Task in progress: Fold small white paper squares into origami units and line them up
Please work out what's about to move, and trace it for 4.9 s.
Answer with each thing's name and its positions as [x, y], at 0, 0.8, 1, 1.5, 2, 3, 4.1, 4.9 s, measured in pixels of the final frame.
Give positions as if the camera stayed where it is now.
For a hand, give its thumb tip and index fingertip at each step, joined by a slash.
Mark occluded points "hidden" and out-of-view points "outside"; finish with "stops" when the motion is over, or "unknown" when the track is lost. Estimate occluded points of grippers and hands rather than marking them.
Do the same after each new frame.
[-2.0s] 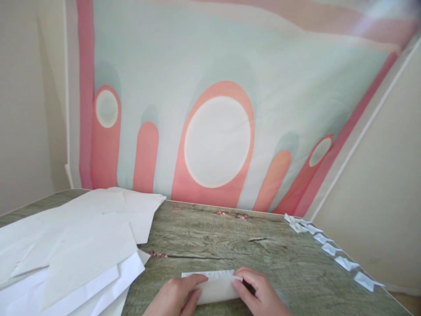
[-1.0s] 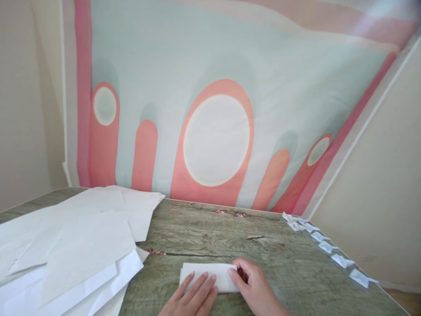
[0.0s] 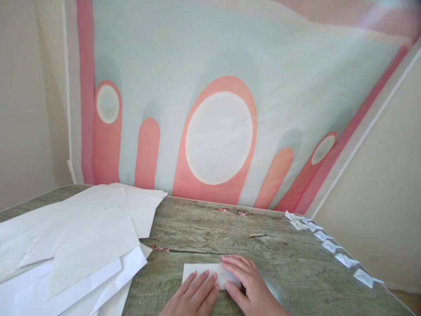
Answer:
right hand: [229, 285]/[221, 267] [232, 281]/[225, 262] [232, 280]/[227, 262] [231, 282]/[226, 268] [230, 283]/[226, 271] [229, 286]/[224, 269] [221, 300]/[217, 278] outside/[214, 292]

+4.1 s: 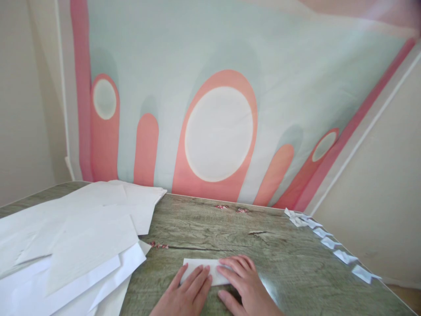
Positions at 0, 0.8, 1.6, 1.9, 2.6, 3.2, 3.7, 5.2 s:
small white folded paper: [210, 269] [211, 269] [210, 262] stops
left hand: [194, 300]/[213, 281] [198, 305]/[213, 282] outside/[217, 273] outside/[215, 271] [205, 308]/[213, 274] [206, 309]/[214, 274] [209, 313]/[216, 271] [188, 299]/[190, 277]
right hand: [220, 296]/[216, 274] [210, 313]/[213, 288] [211, 313]/[211, 278] [211, 313]/[210, 274] [220, 298]/[228, 275] [217, 297]/[218, 268] [212, 304]/[214, 271] [233, 277]/[232, 275]

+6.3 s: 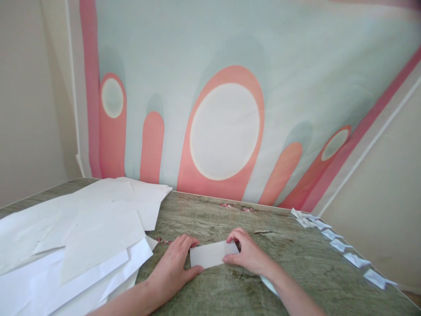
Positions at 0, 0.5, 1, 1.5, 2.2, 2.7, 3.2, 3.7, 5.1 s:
small white folded paper: [213, 255] [212, 252] [211, 253] [215, 260] [211, 254] [212, 249] [210, 247] [210, 246] [210, 252]
left hand: [195, 267]/[198, 251] [190, 265]/[202, 247] [186, 271]/[209, 252] [193, 262]/[208, 261] [193, 269]/[209, 267] [199, 254]/[194, 270] [195, 248]/[197, 232] [210, 290]/[221, 254] [213, 304]/[224, 262]
right hand: [228, 260]/[228, 244] [224, 258]/[218, 244] [223, 253]/[217, 258] [228, 253]/[218, 254] [228, 264]/[216, 261] [226, 250]/[236, 265] [224, 243]/[230, 256] [222, 242]/[228, 255] [221, 245]/[214, 240]

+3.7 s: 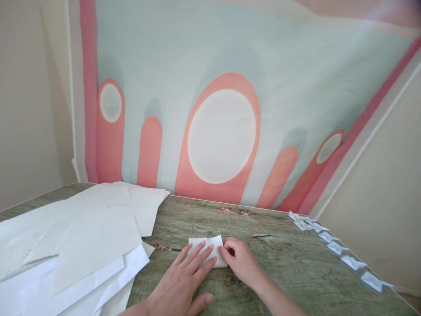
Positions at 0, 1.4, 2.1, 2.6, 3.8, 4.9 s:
left hand: [208, 297]/[219, 260] [211, 312]/[222, 268] [211, 313]/[222, 267] [211, 312]/[222, 267] [211, 304]/[217, 267] [210, 303]/[213, 266]
right hand: [221, 247]/[226, 260] [219, 250]/[213, 246] [218, 253]/[211, 247] [220, 254]/[205, 251] [221, 254]/[205, 249] [223, 265]/[206, 262]

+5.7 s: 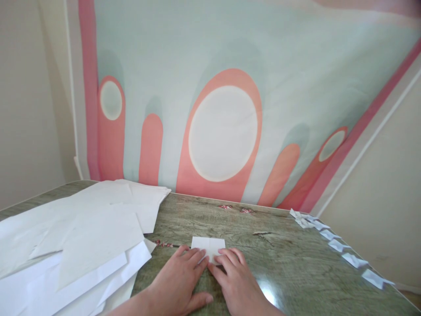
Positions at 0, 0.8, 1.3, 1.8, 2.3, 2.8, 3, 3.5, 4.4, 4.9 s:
left hand: [216, 302]/[212, 264] [213, 298]/[212, 262] [211, 305]/[215, 265] [203, 286]/[201, 264] [198, 287]/[196, 261] [198, 282]/[194, 264] [201, 278]/[201, 266] [207, 289]/[212, 272] stops
right hand: [214, 277]/[208, 266] [234, 263]/[227, 259] [215, 278]/[210, 268] [215, 277]/[210, 270] [218, 275]/[212, 271] [225, 270]/[220, 271] [223, 271]/[221, 274] [225, 273]/[221, 271] [225, 271]/[220, 270] [223, 276]/[218, 279]

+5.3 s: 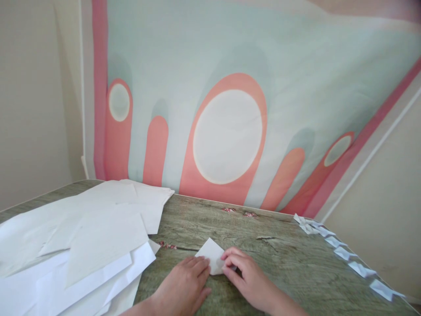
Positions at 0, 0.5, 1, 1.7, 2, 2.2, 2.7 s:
right hand: [226, 268]/[227, 277] [223, 258]/[227, 268] stops

